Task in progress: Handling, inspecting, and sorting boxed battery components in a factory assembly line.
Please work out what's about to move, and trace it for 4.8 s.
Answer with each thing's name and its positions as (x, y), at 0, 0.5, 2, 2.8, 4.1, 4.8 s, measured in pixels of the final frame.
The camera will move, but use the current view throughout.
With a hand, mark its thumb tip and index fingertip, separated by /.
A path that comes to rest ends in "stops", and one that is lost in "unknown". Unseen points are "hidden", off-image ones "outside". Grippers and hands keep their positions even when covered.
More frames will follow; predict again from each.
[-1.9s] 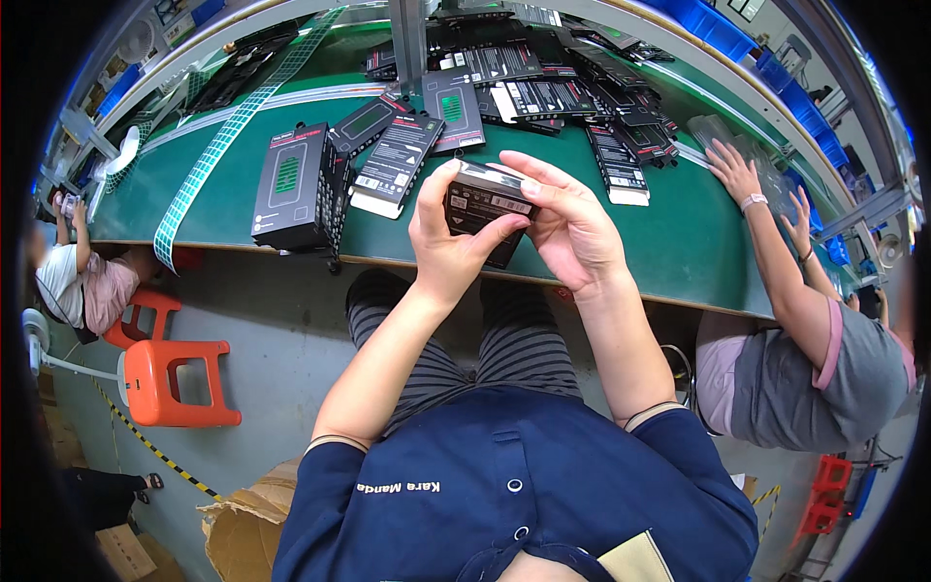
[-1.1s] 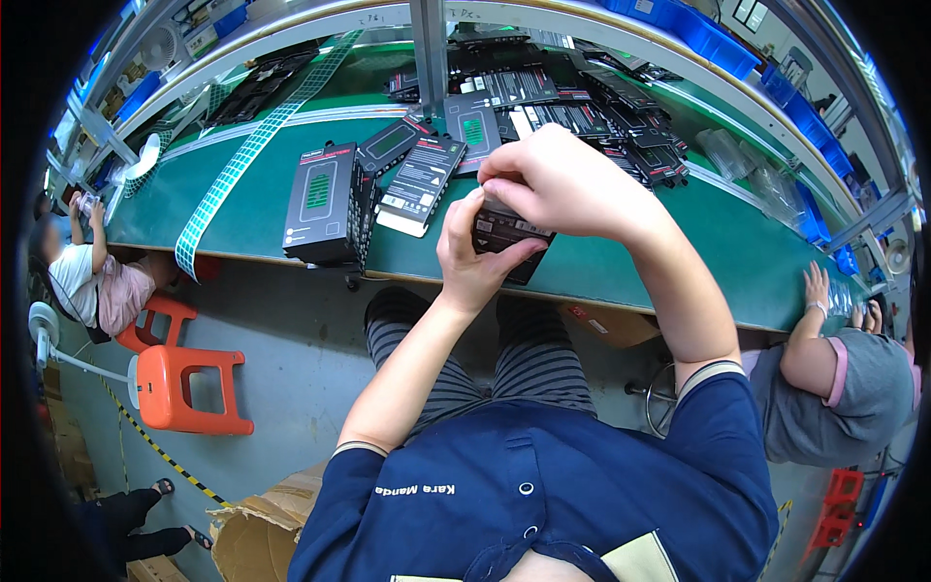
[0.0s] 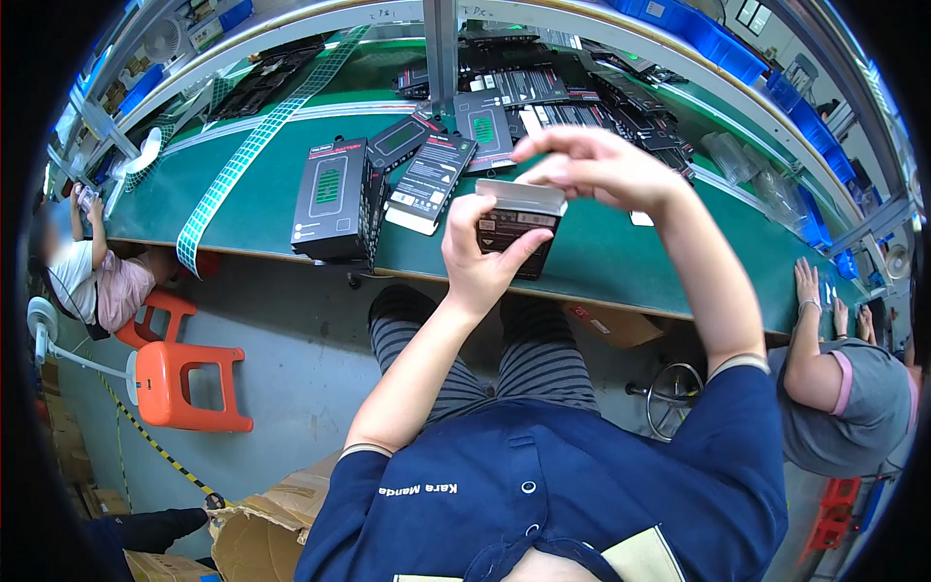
black battery box: (518, 228) (518, 227) (211, 154) hidden hidden hidden
black battery box: (431, 182) (431, 182) (500, 216) (566, 199) stops
left hand: (546, 241)/(491, 205) (512, 196)/(494, 188) (329, 162)/(317, 159) (487, 219)/(463, 195) (673, 106)/(673, 85) (660, 74)/(653, 51)
right hand: (549, 187)/(513, 169) (549, 205)/(547, 190) (506, 265)/(499, 222) (618, 240)/(620, 229) (695, 157)/(698, 153) (694, 163)/(694, 166)

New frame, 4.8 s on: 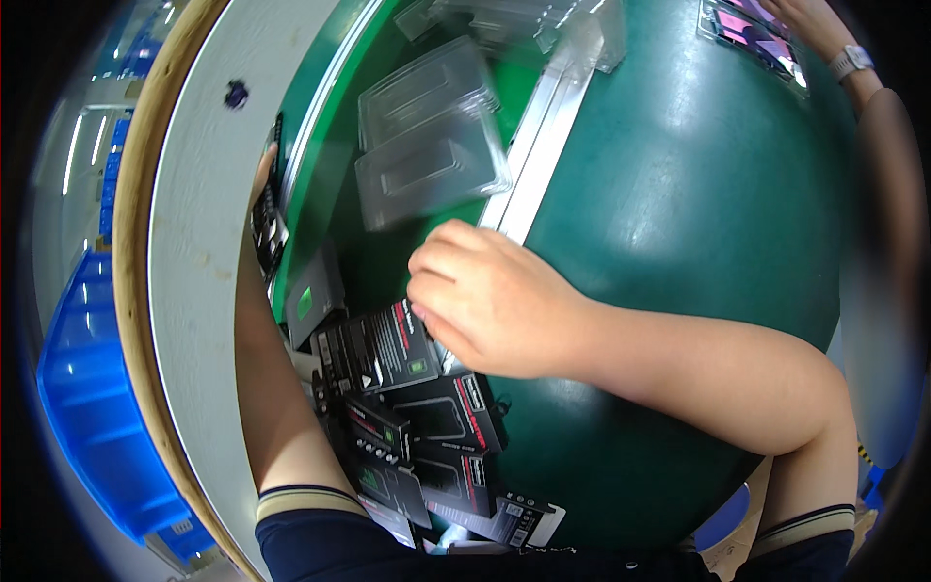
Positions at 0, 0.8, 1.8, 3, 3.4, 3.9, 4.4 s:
pile of black battery boxes: (371, 400) (366, 393) (312, 370) (324, 353) (321, 358) (318, 353) (319, 339)
left hand: (290, 143)/(259, 143) (305, 201)/(293, 195) (198, 281)/(195, 277) (235, 273)/(244, 281) (253, 291)/(265, 297) (210, 276)/(196, 261) (247, 246)/(229, 232)
right hand: (442, 305)/(449, 297) (433, 290)/(436, 281) (426, 268)/(440, 252) (435, 278)/(445, 267) (426, 275)/(435, 267) (432, 259)/(444, 252) (440, 259)/(451, 253)

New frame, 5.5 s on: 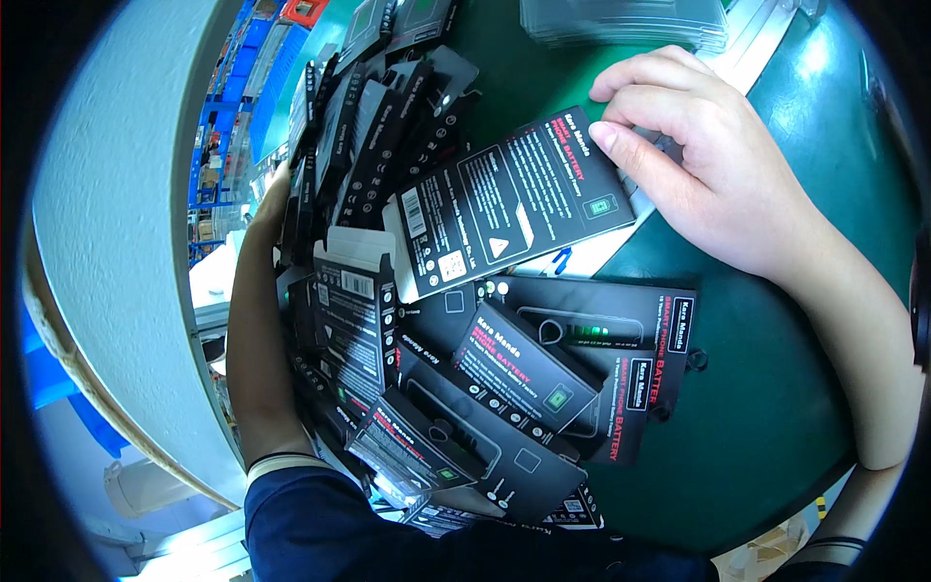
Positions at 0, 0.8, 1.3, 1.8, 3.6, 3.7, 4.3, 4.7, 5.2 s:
black battery box: hidden hidden hidden hidden (471, 468) (471, 468) (471, 468) (452, 484) (569, 542)
pile of black battery boxes: (371, 255) (380, 304) (383, 289) (385, 271) (401, 361) stops
left hand: (284, 165)/(298, 174) (222, 215)/(228, 217) (267, 243)/(273, 249) (282, 162)/(282, 174) (533, 559)/(447, 555) (521, 533)/(420, 535) (524, 509)/(421, 503) (515, 548)/(455, 544) (555, 545)/(530, 521)
right hand: (612, 137)/(624, 134) (655, 148)/(660, 142) (649, 150)/(657, 144) (644, 149)/(655, 143) (587, 75)/(600, 86) (588, 65)/(603, 77) (599, 177)/(580, 119) (526, 492)/(414, 475) (758, 408)/(792, 351)

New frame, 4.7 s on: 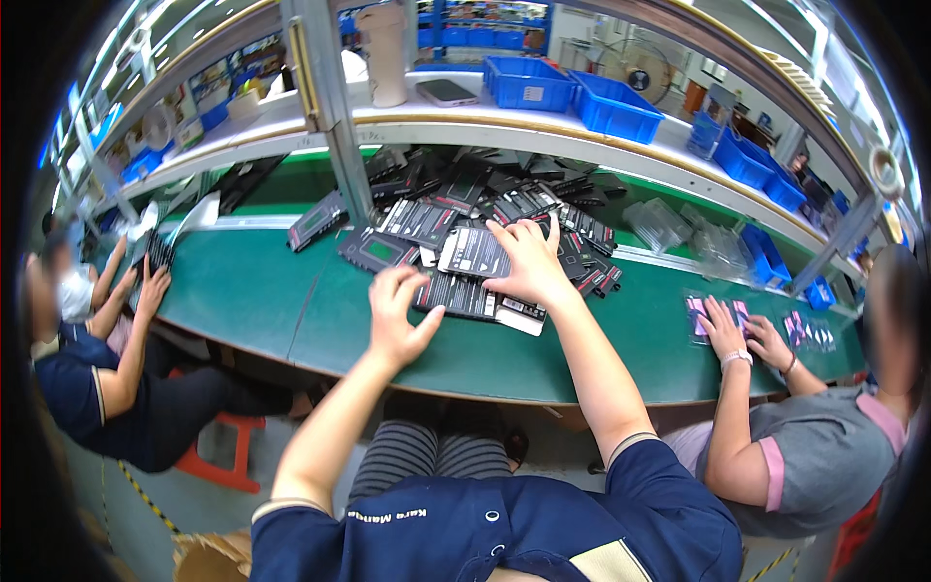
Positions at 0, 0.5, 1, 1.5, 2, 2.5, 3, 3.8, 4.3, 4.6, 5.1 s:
black battery box: (455, 295) (455, 295) (455, 295) (455, 295) (455, 295) (455, 295) (459, 373) (483, 343) (450, 334) (446, 336) (348, 323)
black battery box: (477, 250) (453, 354) (466, 359) (449, 308) (439, 325) (376, 343) (342, 330) stops
battery in clear blister tray: (700, 320) (700, 320) (564, 375) hidden hidden hidden hidden hidden hidden hidden hidden
left hand: (446, 312)/(427, 274) (449, 346)/(458, 315) (469, 393)/(483, 336) (487, 351)/(450, 287) (443, 292)/(428, 282) (375, 339)/(361, 307) (458, 407)/(458, 349) (487, 379)/(471, 315) (439, 300)/(426, 289) (435, 311)/(421, 304) (347, 324)/(320, 286)
right hand: (491, 289)/(498, 223) (608, 323)/(628, 310) (554, 398)/(572, 367) (502, 333)/(499, 297) (475, 306)/(483, 298) (406, 393)/(429, 376) (594, 308)/(607, 304) (516, 361)/(519, 322) (471, 307)/(476, 296) (444, 339)/(473, 308) (443, 363)/(466, 349)

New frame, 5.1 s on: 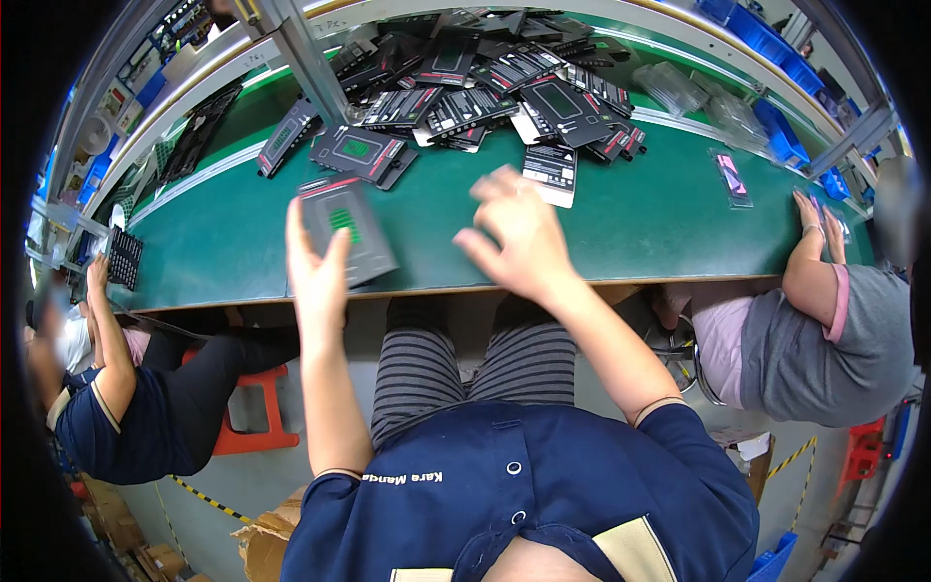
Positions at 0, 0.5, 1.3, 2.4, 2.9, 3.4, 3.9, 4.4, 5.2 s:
black battery box: (349, 230) (321, 246) (321, 246) (321, 246) hidden hidden hidden hidden hidden
black battery box: (550, 173) (539, 244) (494, 229) (381, 230) (320, 244) stops
black battery box: (564, 111) (564, 111) (564, 111) (564, 111) (511, 205) (518, 250) (526, 212) (498, 215) (497, 215)
battery in clear blister tray: hidden hidden hidden (711, 179) (711, 179) (625, 237) hidden hidden hidden
left hand: (348, 232)/(308, 199) (528, 291)/(532, 230) (513, 262)/(492, 190) (380, 220)/(342, 188) (519, 289)/(517, 210) (521, 253)/(526, 212) (536, 258)/(513, 181) (476, 185)/(453, 162) (476, 180)/(461, 175)
right hand: (469, 252)/(494, 231) (673, 171)/(693, 156) (555, 239)/(547, 187) (499, 233)/(487, 220) (663, 182)/(659, 159) (618, 260)/(645, 233) (579, 226)/(571, 192) (518, 180)/(511, 163) (504, 193)/(524, 173)

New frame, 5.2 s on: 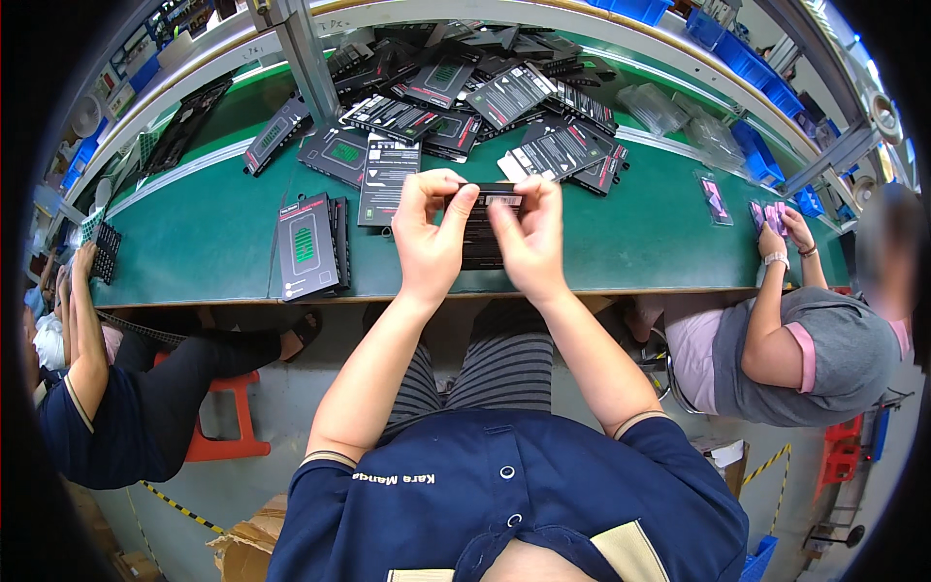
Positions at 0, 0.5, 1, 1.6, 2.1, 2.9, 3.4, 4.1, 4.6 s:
black battery box: (486, 226) (313, 242) (311, 246) (311, 246) (311, 246) (311, 246) (311, 246) hidden hidden
black battery box: (388, 180) (391, 181) (453, 222) (494, 260) (468, 262) (469, 218) (461, 232) (214, 226) (214, 226)
stack of black battery boxes: (313, 247) (313, 247) (313, 247) (313, 247) (313, 247) (313, 247) (313, 247) (224, 230) (152, 232)
battery in clear blister tray: (714, 199) (714, 199) (714, 199) (568, 251) (524, 263) hidden hidden hidden hidden
left hand: (467, 190)/(452, 185) (299, 234)/(276, 210) (442, 264)/(437, 222) (503, 295)/(490, 230) (472, 288)/(467, 228) (480, 177)/(458, 175) (450, 213)/(437, 192) (294, 239)/(274, 221) (261, 220)/(257, 213)
right hand: (492, 205)/(513, 186) (390, 269)/(392, 207) (679, 211)/(704, 196) (576, 279)/(587, 234) (559, 299)/(525, 265) (512, 190)/(502, 167) (476, 235)/(515, 203) (355, 282)/(328, 272) (297, 306)/(275, 284)

